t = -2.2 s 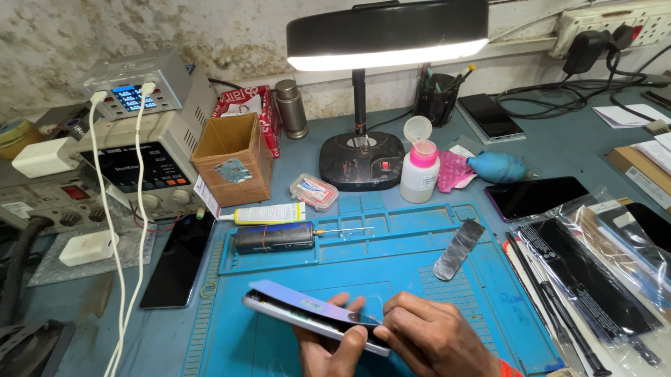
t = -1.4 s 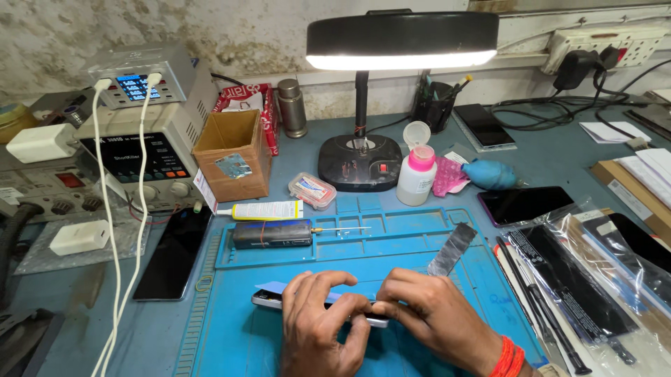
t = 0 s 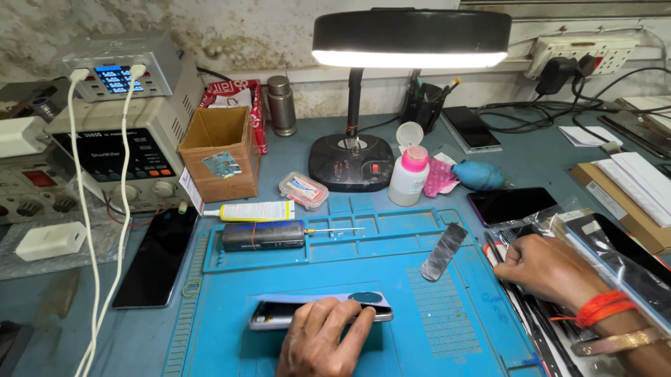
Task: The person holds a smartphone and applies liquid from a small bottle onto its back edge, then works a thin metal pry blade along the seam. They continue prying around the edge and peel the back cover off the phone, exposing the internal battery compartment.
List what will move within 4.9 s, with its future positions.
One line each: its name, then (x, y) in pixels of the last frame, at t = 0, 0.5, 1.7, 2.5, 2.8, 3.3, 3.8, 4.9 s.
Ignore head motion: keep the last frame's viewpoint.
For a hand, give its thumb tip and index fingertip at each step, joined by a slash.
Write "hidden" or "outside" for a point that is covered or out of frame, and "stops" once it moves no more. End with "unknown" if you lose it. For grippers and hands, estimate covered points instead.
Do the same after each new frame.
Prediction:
lavender smartphone with loose back cover: (321, 312) (321, 304) (330, 292) (327, 286) (327, 292) (329, 283) (329, 287) (337, 326)
black plastic spudger: (516, 288) (510, 155) (461, 129) (460, 123) (459, 131) (463, 131) (420, 220) (437, 313)
left hand: (359, 332)/(366, 309) (363, 308)/(368, 289) (368, 303)/(377, 287) (370, 299)/(370, 282) (370, 306)/(366, 289) (375, 300)/(366, 276) (375, 304)/(368, 279) (375, 330)/(376, 322)
right hand: (501, 268)/(523, 272) (507, 154)/(500, 153) (442, 127)/(444, 133) (444, 119)/(447, 124) (442, 128)/(446, 132) (455, 123)/(454, 127) (435, 217)/(430, 223) (428, 340)/(433, 324)

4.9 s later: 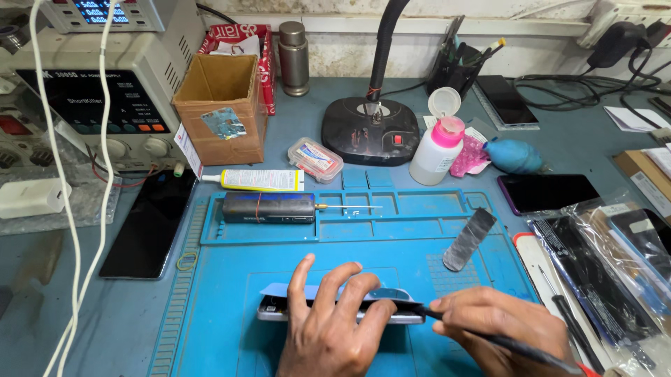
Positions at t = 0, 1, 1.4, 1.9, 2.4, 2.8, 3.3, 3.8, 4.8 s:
black plastic spudger: (501, 341) (482, 349) (471, 358) (483, 337) (491, 344) (477, 330) (475, 331) (553, 291) (505, 109)
left hand: (382, 314)/(384, 306) (384, 314)/(380, 314) (381, 326)/(379, 324) (377, 312)/(379, 305) (379, 312)/(381, 305) stops
right hand: (439, 329)/(447, 314) (435, 340)/(439, 323) (438, 360)/(435, 341) (435, 334)/(440, 319) (445, 335)/(455, 324) (438, 330)/(436, 311) (437, 331)/(434, 311) (495, 295)/(503, 279) (491, 104)/(494, 109)

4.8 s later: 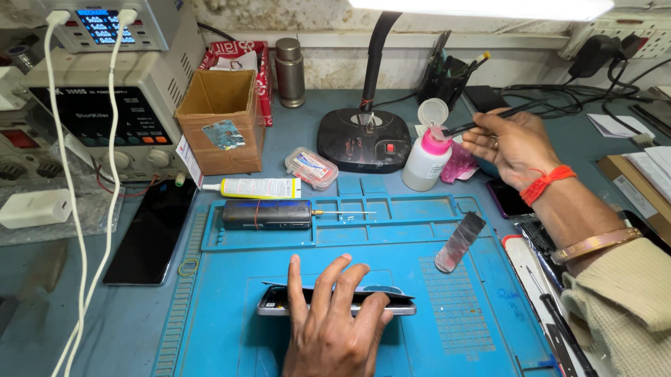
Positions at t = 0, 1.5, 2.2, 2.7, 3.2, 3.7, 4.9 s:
black plastic spudger: (493, 117) (469, 334) (466, 334) (489, 335) (472, 333) (467, 341) (502, 332)
left hand: (390, 316)/(378, 304) (383, 324)/(379, 307) (378, 316)/(379, 305) (385, 331)/(379, 305) (381, 330)/(380, 307) (374, 319)/(379, 307) (382, 318)/(380, 304)
right hand: (480, 113)/(483, 117) (426, 336)/(431, 320) (425, 334)/(429, 315) (433, 327)/(445, 318) (430, 333)/(436, 313) (428, 334)/(430, 319) (451, 327)/(456, 308)

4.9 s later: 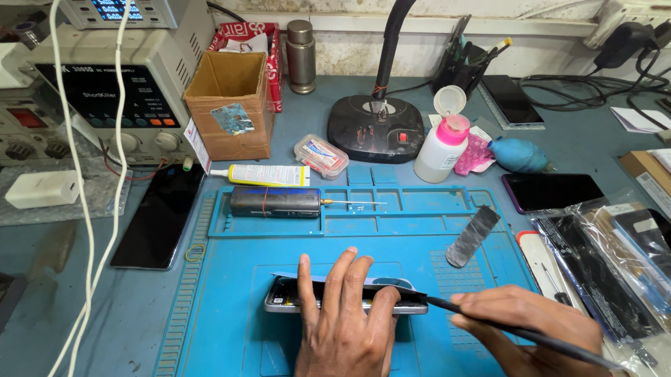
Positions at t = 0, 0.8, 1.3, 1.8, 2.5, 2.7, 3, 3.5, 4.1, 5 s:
lavender smartphone with loose back cover: (346, 296) (344, 296) (344, 289) (347, 280) (342, 280) (343, 274) (347, 275) (350, 276) (351, 283) (348, 301)
black plastic spudger: (520, 332) (520, 289) (523, 271) stops
thin flat metal pry blade: (473, 237) (473, 237) (467, 240) (476, 228) (475, 124) (483, 119) (477, 124) (463, 124) (453, 189) (435, 301)
left hand: (389, 311)/(387, 296) (405, 319)/(387, 299) (401, 302)/(388, 296) (394, 300)/(394, 283) (380, 302)/(388, 280) (377, 299)/(388, 278) (384, 295)/(396, 274) (385, 295)/(401, 272) (388, 305)/(401, 280) (388, 323)/(397, 302)
right hand: (459, 322)/(466, 303) (516, 300)/(510, 241) (469, 256)/(458, 224) (469, 234)/(478, 217) (480, 121)/(483, 128) (487, 111)/(490, 117) (478, 132)/(476, 122) (483, 142)/(464, 133) (505, 254)/(489, 232) (459, 331)/(443, 305)

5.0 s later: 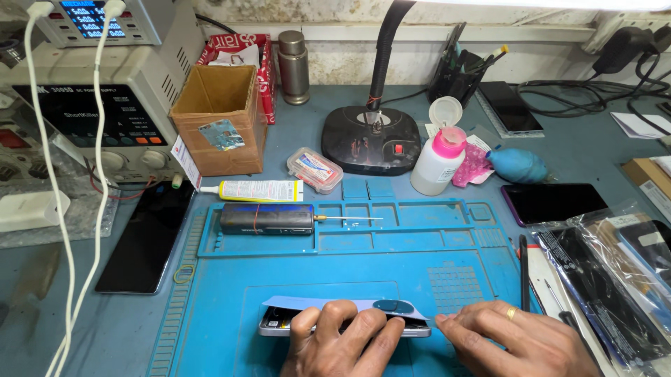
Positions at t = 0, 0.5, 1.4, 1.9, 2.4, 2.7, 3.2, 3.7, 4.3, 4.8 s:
lavender smartphone with loose back cover: (345, 318) (346, 320) (347, 321) (348, 319) (347, 319) (346, 317) (345, 313) (345, 311) (344, 307) (345, 298)
thin flat metal pry blade: (434, 320) (435, 321) (441, 324) (436, 321) (432, 319) (429, 315) (427, 311) (430, 307) hidden hidden
left hand: (387, 341)/(396, 319) (386, 338)/(393, 318) (393, 331)/(400, 314) (393, 334)/(400, 315) (392, 336)/(400, 313) (390, 335)/(399, 310) (385, 329)/(398, 307) (382, 327)/(397, 306) (381, 328)/(396, 305) (376, 322)/(395, 294)
right hand: (461, 347)/(444, 321) (468, 351)/(449, 322) (470, 352)/(458, 328) (466, 346)/(450, 319) (469, 345)/(446, 315) (468, 342)/(446, 315) (462, 339)/(451, 320) (467, 336)/(447, 310) (457, 326)/(447, 312) (449, 314)/(444, 302)

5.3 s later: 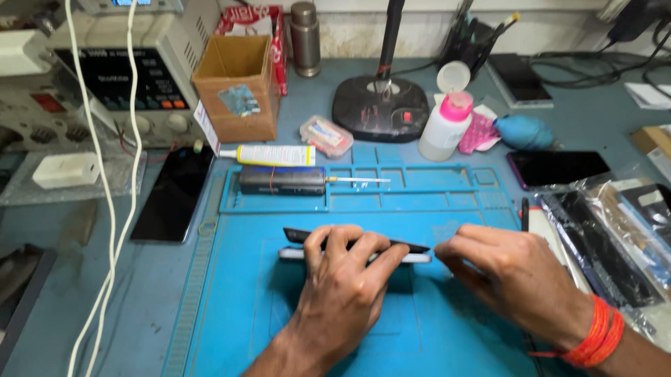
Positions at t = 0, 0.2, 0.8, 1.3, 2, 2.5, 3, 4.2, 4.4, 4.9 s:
lavender smartphone with loose back cover: (355, 249) (355, 245) (349, 258) (342, 267) (346, 271) (348, 270) (348, 271) (346, 268) stops
thin flat metal pry blade: hidden hidden hidden (436, 245) (457, 238) stops
left hand: (383, 275)/(404, 250) (384, 270)/(404, 246) (379, 285)/(398, 255) (365, 294)/(389, 271) (366, 301)/(381, 273) (370, 296)/(384, 275) (371, 295)/(385, 275) (365, 297)/(382, 270) stops
right hand: (451, 268)/(441, 252) (451, 266)/(440, 249) (449, 275)/(445, 263) (448, 256)/(445, 238) (417, 268)/(416, 265) (416, 266)/(420, 262) stops

